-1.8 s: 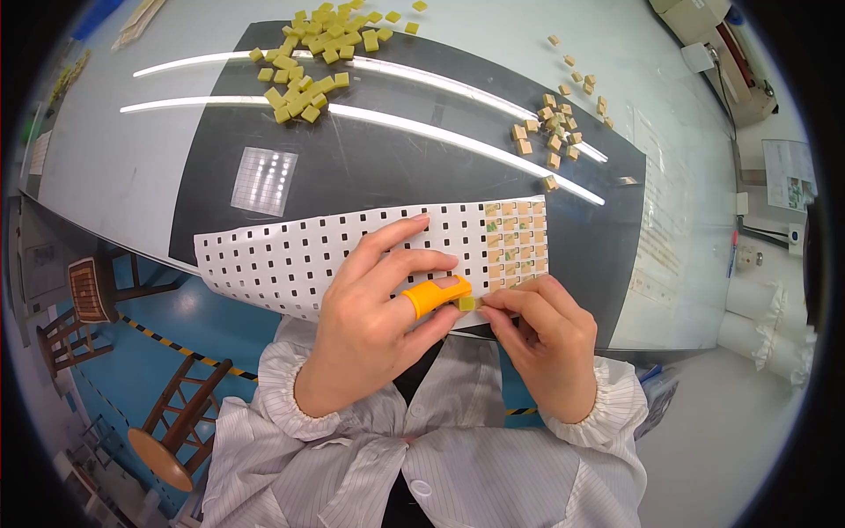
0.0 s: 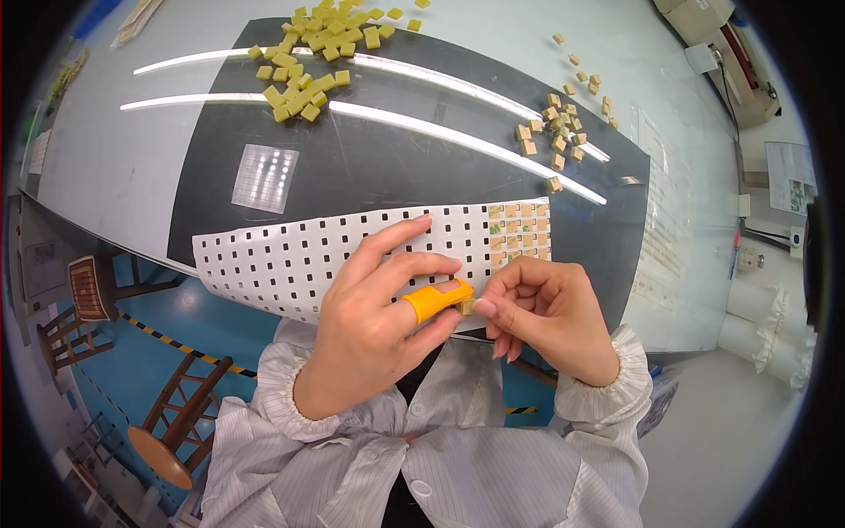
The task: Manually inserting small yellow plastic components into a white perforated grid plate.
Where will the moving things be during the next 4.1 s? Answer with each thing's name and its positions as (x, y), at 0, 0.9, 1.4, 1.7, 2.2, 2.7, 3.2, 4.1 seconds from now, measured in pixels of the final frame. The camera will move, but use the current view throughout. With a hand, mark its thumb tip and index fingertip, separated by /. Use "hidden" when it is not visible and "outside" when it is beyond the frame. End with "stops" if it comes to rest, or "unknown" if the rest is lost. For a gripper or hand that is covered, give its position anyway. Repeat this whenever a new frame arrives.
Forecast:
small yellow cube: (466, 308) (463, 304) (602, 152) (606, 126) stops
small yellow cube: hidden hidden (448, 281) (471, 295) (470, 299) stops
left hand: (441, 314)/(453, 291) (440, 312)/(452, 288) (431, 294)/(428, 274) (450, 306)/(456, 282) (449, 311)/(456, 283) (451, 312)/(459, 281) stops
right hand: (478, 304)/(487, 310) (476, 312)/(494, 308) (581, 225)/(589, 205) (495, 299)/(500, 287) (493, 300)/(503, 288) (495, 302)/(507, 290) (505, 296)/(514, 291) (485, 302)/(496, 304)

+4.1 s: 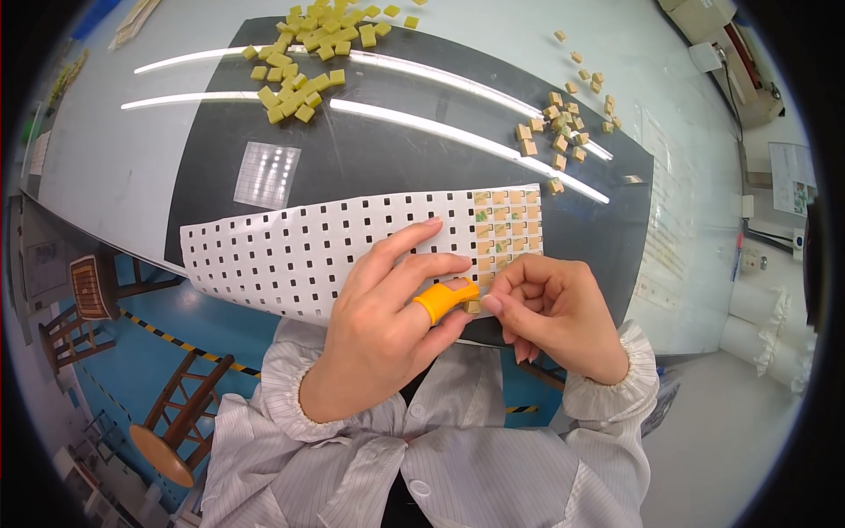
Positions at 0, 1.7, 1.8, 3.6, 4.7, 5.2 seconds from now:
small yellow cube: (473, 305) (473, 303) (474, 304) (472, 305) hidden (570, 219)
right hand: (483, 305)/(495, 307) (512, 299)/(519, 285) (513, 299)/(520, 286) (483, 303)/(493, 307) (540, 247)/(550, 214) (493, 287)/(506, 279)

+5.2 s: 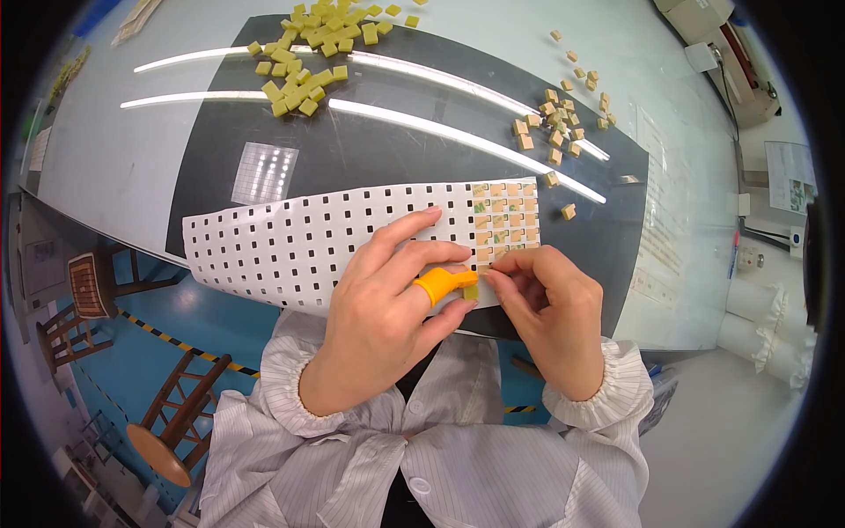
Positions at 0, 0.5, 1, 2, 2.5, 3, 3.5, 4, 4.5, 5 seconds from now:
left hand: (453, 305)/(449, 281) (452, 307)/(451, 279) (451, 304)/(461, 278) (454, 308)/(462, 279) (461, 304)/(457, 280) (455, 313)/(462, 268) (450, 309)/(456, 283) stops
right hand: (493, 280)/(506, 271) (491, 293)/(501, 292) (481, 294)/(492, 295) (493, 291)/(503, 282) (478, 311)/(486, 290) (513, 281)/(521, 263) (512, 279)/(519, 269) (515, 276)/(525, 272) (486, 293)/(492, 301) unknown

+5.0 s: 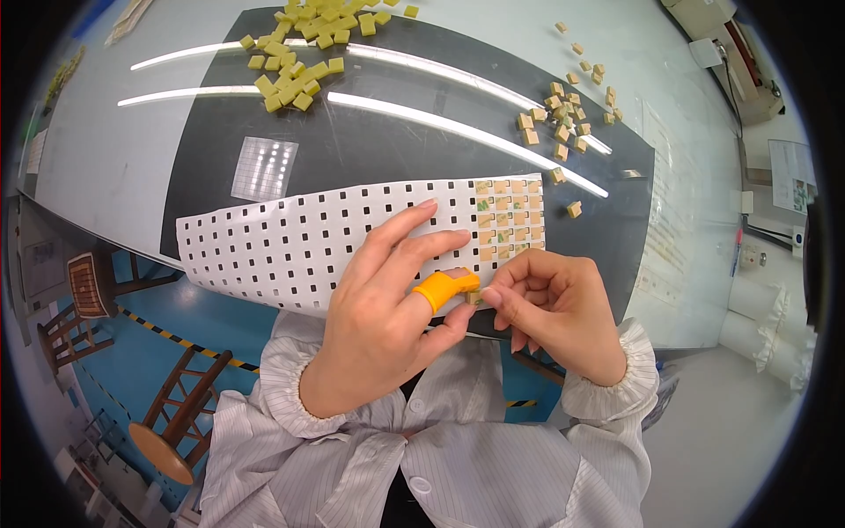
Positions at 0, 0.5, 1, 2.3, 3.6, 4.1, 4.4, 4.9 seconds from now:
white perforated sheet with tan stickers: (362, 243) (363, 241) (362, 242) (364, 241) (360, 232) (358, 228) (355, 222) (366, 234)
small yellow cube: (475, 298) (476, 297) (476, 298) (596, 187) hidden hidden hidden hidden
small yellow cube: hidden hidden hidden (466, 289) (460, 265) hidden hidden hidden
bunch of cubes with tan stickers: (557, 120) (557, 120) (557, 120) (557, 120) (557, 120) (567, 83) (567, 75) (591, 96)
left hand: (452, 309)/(454, 282) (454, 307)/(457, 281) (453, 308)/(455, 282) (456, 306)/(459, 270) (449, 275)/(451, 254) (454, 253)/(450, 233) (447, 236)/(441, 212) (460, 257)/(453, 233)

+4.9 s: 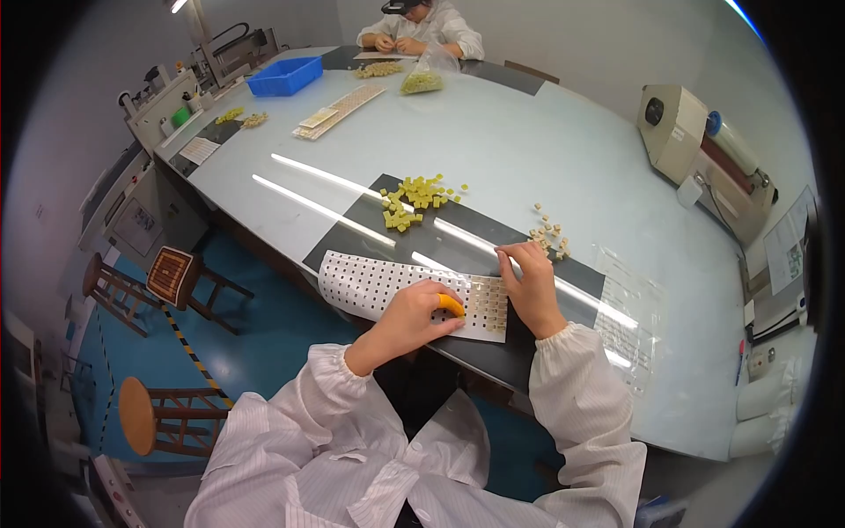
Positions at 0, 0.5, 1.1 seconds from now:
right hand: (503, 255)/(502, 250) (445, 233)/(444, 222) (421, 229)/(417, 220)

